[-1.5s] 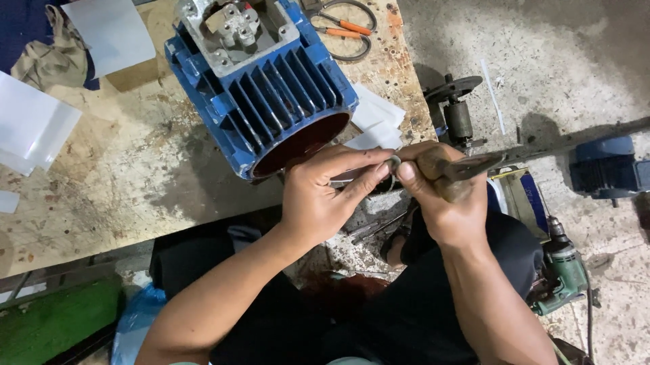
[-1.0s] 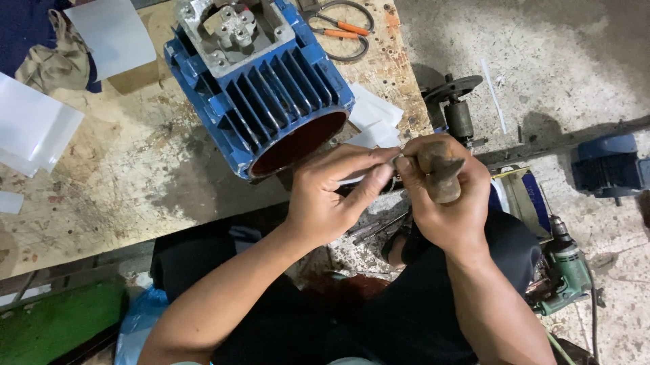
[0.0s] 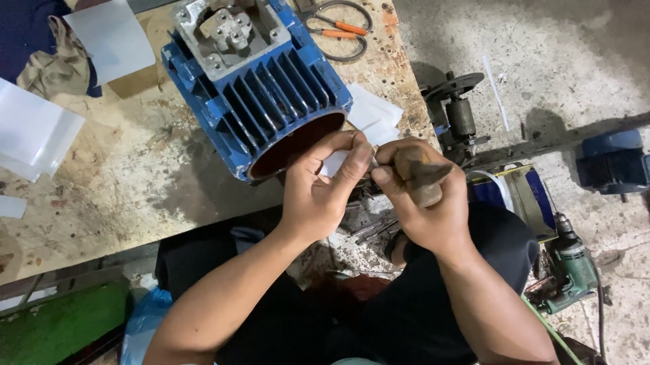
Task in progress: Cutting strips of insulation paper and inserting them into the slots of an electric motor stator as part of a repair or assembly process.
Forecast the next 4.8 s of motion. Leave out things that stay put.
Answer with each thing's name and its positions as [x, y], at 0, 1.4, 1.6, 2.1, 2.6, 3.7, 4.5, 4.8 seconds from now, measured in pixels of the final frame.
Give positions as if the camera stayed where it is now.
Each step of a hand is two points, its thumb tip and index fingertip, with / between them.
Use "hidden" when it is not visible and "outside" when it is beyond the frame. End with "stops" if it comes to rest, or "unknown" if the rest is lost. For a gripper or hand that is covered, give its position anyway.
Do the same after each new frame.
yellow-handled needle-nose pliers: [419, 175] [406, 183] [408, 186] [411, 185] [414, 181] [449, 174] [434, 182] [423, 190]
white insulation paper strip: [340, 162] [349, 167] [348, 173] [348, 172] [357, 164] [366, 177] [356, 180] [348, 176]
left hand: [367, 151]/[371, 151] [373, 166]/[376, 150] [370, 169]/[375, 155] [374, 167]/[381, 154] [372, 162]/[378, 148] [384, 172]/[392, 162] [379, 171]/[385, 156] [383, 165]/[383, 153]
right hand: [378, 162]/[389, 173] [373, 180]/[382, 161] [375, 183]/[382, 170] [387, 184]/[379, 162] [390, 185]/[384, 174] [400, 167]/[393, 159] [401, 156]/[399, 156] [394, 160]/[390, 158]

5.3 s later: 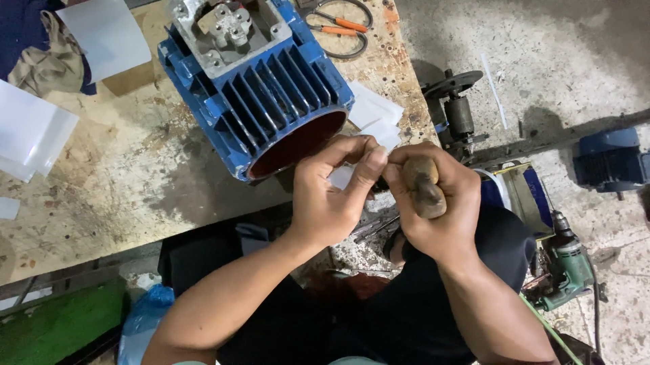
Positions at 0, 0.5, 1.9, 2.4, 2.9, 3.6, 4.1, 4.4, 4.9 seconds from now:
yellow-handled needle-nose pliers: [424, 186] [433, 182] [403, 184] [403, 181] [394, 117] stops
white insulation paper strip: [347, 173] [373, 158] [339, 168] [333, 166] [349, 159] [377, 165] [383, 157] [380, 175] [390, 179]
left hand: [384, 156]/[384, 157] [380, 152]/[379, 145] [369, 161]/[371, 145] [356, 161]/[364, 148] [353, 149]/[369, 132] [362, 148]/[378, 138] [380, 161]/[384, 139] [375, 170]/[381, 152] [378, 176]/[386, 167]
right hand: [394, 163]/[398, 154] [392, 158]/[399, 150] [366, 179]/[376, 162] [382, 190]/[391, 150] [385, 136]/[404, 119] [389, 155]/[396, 140] [388, 151]/[395, 145] [385, 156]/[396, 146] [392, 158]/[384, 157]

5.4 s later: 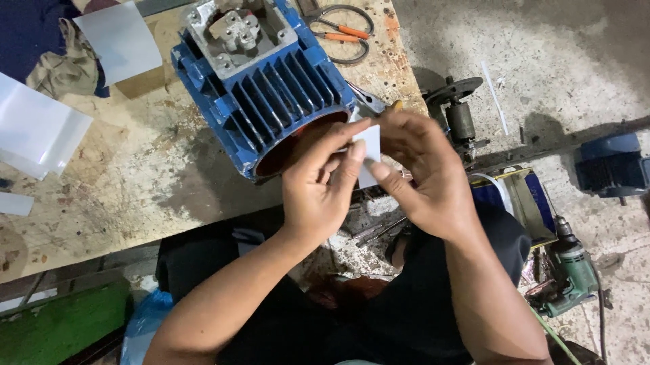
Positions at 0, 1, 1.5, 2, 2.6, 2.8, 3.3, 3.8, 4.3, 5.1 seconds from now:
white insulation paper strip: [368, 152] [378, 153] [365, 193] [388, 194] [390, 135] [389, 140] [384, 141] [305, 141] hidden hidden
left hand: [362, 156]/[367, 128] [377, 169]/[374, 141] [369, 177]/[367, 160] [387, 177]/[391, 164] [394, 150]/[389, 125] [394, 150]/[391, 128] [390, 183]/[394, 157] [213, 71]/[164, 10] [224, 79]/[165, 14] [224, 78]/[163, 18]
right hand: [373, 170]/[384, 120] [386, 155]/[397, 146] [376, 159]/[379, 153] [408, 159]/[389, 156] [392, 158]/[395, 140] [392, 156]/[396, 140] [386, 153]/[393, 134] [313, 153]/[310, 140] [304, 132]/[311, 141] [300, 147]/[323, 130]

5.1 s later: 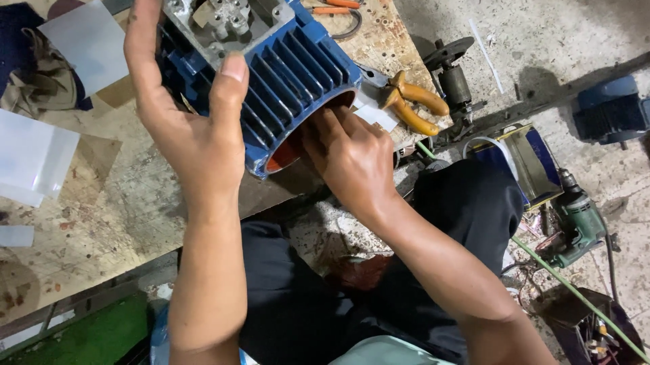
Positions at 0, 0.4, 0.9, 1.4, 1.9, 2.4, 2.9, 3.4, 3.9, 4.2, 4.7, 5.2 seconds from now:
white insulation paper strip: hidden hidden hidden hidden hidden hidden hidden hidden [360, 125] [360, 125] [351, 123] [407, 147]
left hand: [227, 67]/[151, 5] [225, 68]/[154, 12] [228, 69]/[166, 10] [223, 66]/[161, 5] [219, 64]/[164, 1] [228, 72]/[174, 3] [233, 69]/outside [113, 37]/outside outside outside outside [416, 175]/[402, 134]
right hand: [307, 134]/[329, 112] [308, 143]/[313, 116] [310, 129]/[308, 115] [308, 125]/[309, 117] [304, 129]/[312, 119] [325, 115]/[325, 125] [317, 99]/[322, 94] [348, 121]/[356, 114] [313, 180]/[316, 129] [308, 176]/[312, 124] [352, 138]/[358, 118] [406, 172]/[409, 151]

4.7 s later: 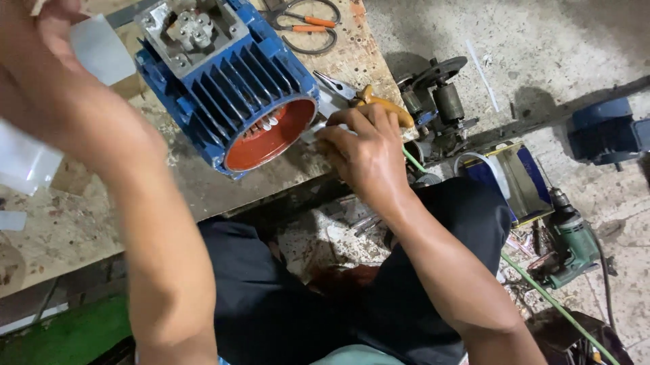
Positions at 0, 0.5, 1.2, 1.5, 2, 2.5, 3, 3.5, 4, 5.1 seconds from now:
yellow-handled needle-nose pliers: [366, 99] [366, 99] [366, 99] [366, 99] [366, 99] [366, 99] [366, 99] [366, 99] [365, 105] [381, 177]
white insulation paper strip: [317, 133] [349, 154] [346, 154] [347, 157] [345, 146] [312, 160] [310, 162] [316, 160] [317, 152] [310, 153]
left hand: [7, 17]/[39, 4] [356, 179]/[347, 142] [339, 153]/[339, 142] [336, 151]/[337, 137] [335, 155]/[340, 140] [334, 148]/[336, 142] [336, 145]/[342, 146] [348, 147]/[349, 142] [330, 147]/[335, 132] [330, 157]/[333, 137]
right hand: [318, 147]/[322, 129] [346, 176]/[353, 158] [358, 155]/[353, 155] [351, 161]/[346, 151] [345, 151]/[348, 149] [343, 161]/[349, 153] [345, 159]/[347, 153] [348, 157]/[352, 148] [362, 126]/[375, 95] [357, 187]/[352, 151]

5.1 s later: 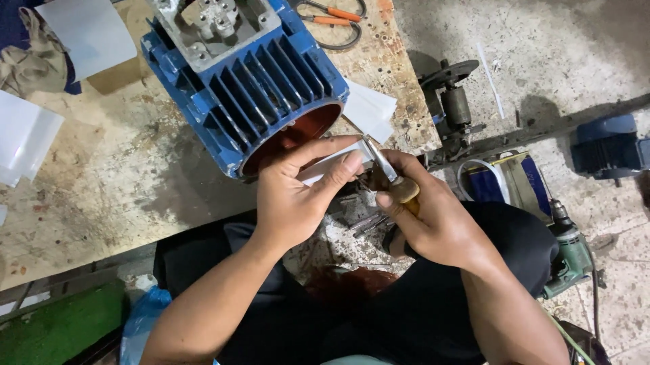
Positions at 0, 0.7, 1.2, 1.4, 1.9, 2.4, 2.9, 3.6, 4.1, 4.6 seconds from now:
yellow-handled needle-nose pliers: [400, 188] [401, 182] [418, 175] [431, 165] [443, 162] [432, 174] [420, 181] [420, 178] [396, 190] [396, 187]
white insulation paper strip: [333, 162] [334, 164] [333, 152] [354, 161] [361, 174] [365, 173] [369, 168] [335, 173] [331, 165] [331, 172]
left hand: [357, 168]/[359, 145] [360, 165]/[361, 147] [347, 159]/[341, 146] [356, 166]/[366, 141] [374, 177]/[383, 157] [374, 177]/[376, 158] [378, 178]/[375, 155] [363, 166]/[369, 151] [357, 165]/[359, 145] [358, 173]/[360, 149]
right hand: [378, 200]/[373, 158] [370, 185]/[381, 150] [388, 180]/[388, 148] [401, 172]/[414, 111] [401, 172]/[411, 187] [387, 171]/[400, 183] [383, 169]/[391, 171] [381, 176]/[386, 180] [370, 202]/[372, 165] [370, 185]/[377, 154]

